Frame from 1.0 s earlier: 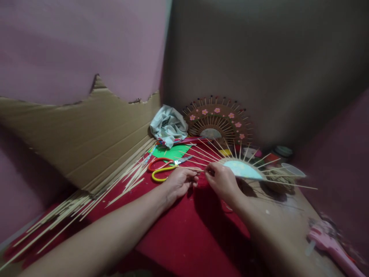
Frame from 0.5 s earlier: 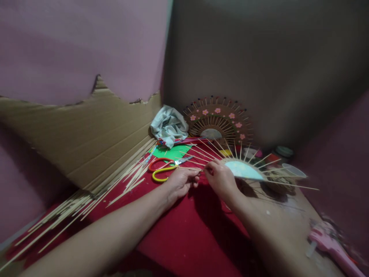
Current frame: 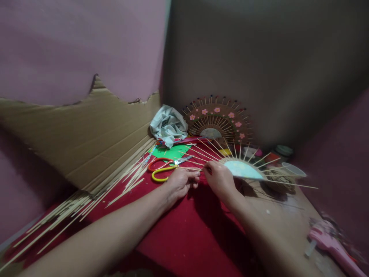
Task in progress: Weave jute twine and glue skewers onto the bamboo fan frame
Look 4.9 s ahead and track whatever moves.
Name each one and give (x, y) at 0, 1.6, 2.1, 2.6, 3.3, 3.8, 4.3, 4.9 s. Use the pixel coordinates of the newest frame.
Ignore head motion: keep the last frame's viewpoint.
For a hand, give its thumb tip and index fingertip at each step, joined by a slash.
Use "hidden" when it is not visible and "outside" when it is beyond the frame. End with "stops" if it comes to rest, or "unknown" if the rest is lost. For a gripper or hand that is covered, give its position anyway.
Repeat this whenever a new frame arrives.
pink hot glue gun: (327, 242) (327, 239) (315, 220) (298, 194) hidden hidden hidden (224, 184)
strand of jute twine: (202, 172) (226, 194) (226, 194) (225, 194) (224, 194) (225, 194) (222, 195) (212, 187)
right hand: (206, 168)/(204, 171) (326, 244)/(324, 225) unknown

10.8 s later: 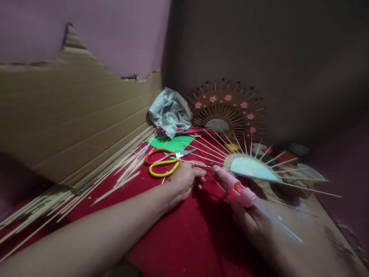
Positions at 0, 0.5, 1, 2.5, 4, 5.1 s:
bamboo skewer fan frame with pale blue hub: (250, 161) (257, 164) (259, 165) (257, 165) stops
pink hot glue gun: (237, 189) (239, 167) (239, 163) (235, 163) stops
right hand: (229, 195)/(222, 171) (232, 171)/(226, 172) (233, 164)/(229, 175) (228, 164)/(226, 177) (227, 166)/(229, 181) (228, 167)/(229, 181)

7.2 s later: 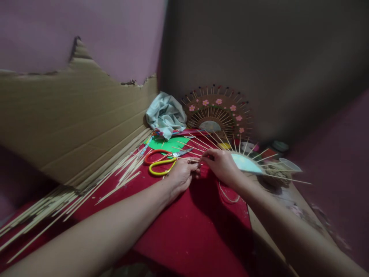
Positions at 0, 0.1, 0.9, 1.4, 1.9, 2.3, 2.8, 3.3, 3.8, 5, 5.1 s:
bamboo skewer fan frame with pale blue hub: (242, 158) (241, 158) (240, 158) (240, 158) (241, 158) (240, 157) (240, 158) (236, 156) (235, 152) (232, 147) (230, 146)
strand of jute twine: (227, 196) (227, 196) (227, 197) (226, 197) (227, 197) (226, 197) (226, 197) (225, 182) (225, 194) (225, 199) (224, 197)
left hand: (202, 166)/(203, 161) (202, 166)/(204, 161) (200, 168)/(200, 162) (200, 166)/(198, 162) (200, 164)/(197, 162) (198, 167)/(201, 166) (199, 162)/(199, 165) (197, 159)/(195, 163) (195, 157)/(191, 159) (189, 141)/(184, 139) (187, 140)/(182, 139)
right hand: (205, 158)/(201, 160) (204, 157)/(201, 159) (204, 159)/(200, 160) (204, 163)/(199, 165) (202, 163)/(199, 164) (200, 162)/(199, 165) (206, 163)/(197, 164) (223, 171)/(224, 177) (237, 161)/(239, 164) (230, 161)/(226, 165) (226, 166)/(222, 170)

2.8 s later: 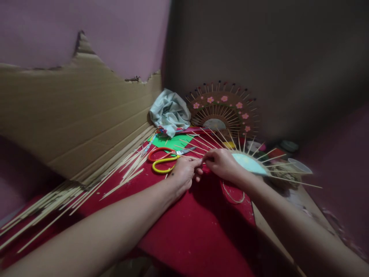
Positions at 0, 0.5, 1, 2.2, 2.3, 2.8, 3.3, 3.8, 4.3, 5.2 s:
bamboo skewer fan frame with pale blue hub: (246, 158) (242, 155) (241, 151) (238, 146) (236, 145) (226, 143) (228, 144) (228, 143) (233, 144) (226, 152)
pink hot glue gun: (306, 215) (306, 215) (306, 215) (306, 215) (306, 215) (315, 237) (335, 249) outside stops
strand of jute twine: (231, 198) (229, 182) (229, 194) (229, 200) (229, 198) (222, 199) (225, 204) (211, 159) (214, 124) (166, 108)
left hand: (203, 160)/(203, 164) (201, 157)/(199, 161) (198, 155)/(195, 157) (193, 139)/(188, 137) (191, 138)/(186, 136) (184, 139)/(180, 136) (184, 139)/(180, 138) (184, 138)/(180, 139) (186, 138)/(183, 141) (188, 141)/(186, 144)
right hand: (210, 162)/(201, 163) (228, 170)/(228, 176) (243, 160)/(244, 163) (236, 160)/(231, 165) (231, 165)/(227, 170) (327, 248)/(321, 225) (303, 214)/(292, 210) (216, 162)/(213, 168) (224, 114)/(225, 117) (160, 86)/(163, 95)

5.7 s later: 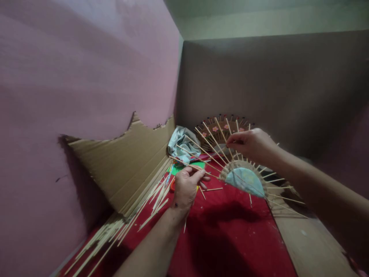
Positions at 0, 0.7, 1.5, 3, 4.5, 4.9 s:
bamboo skewer fan frame with pale blue hub: (244, 170) (250, 172) (252, 178) (253, 174) (256, 169) (255, 168)
strand of jute twine: (225, 148) (220, 152) (216, 156) (219, 153) (214, 160) (213, 161)
left hand: (207, 170)/(203, 171) (210, 172)/(206, 173) (210, 172)/(208, 173) (212, 173)/(208, 168) (214, 168)/(211, 169) (214, 169)/(211, 171)
right hand: (228, 144)/(227, 146) (226, 146)/(224, 147) (225, 149)/(221, 150) (226, 146)/(224, 149) (217, 156)/(215, 159) (217, 157)/(215, 160)

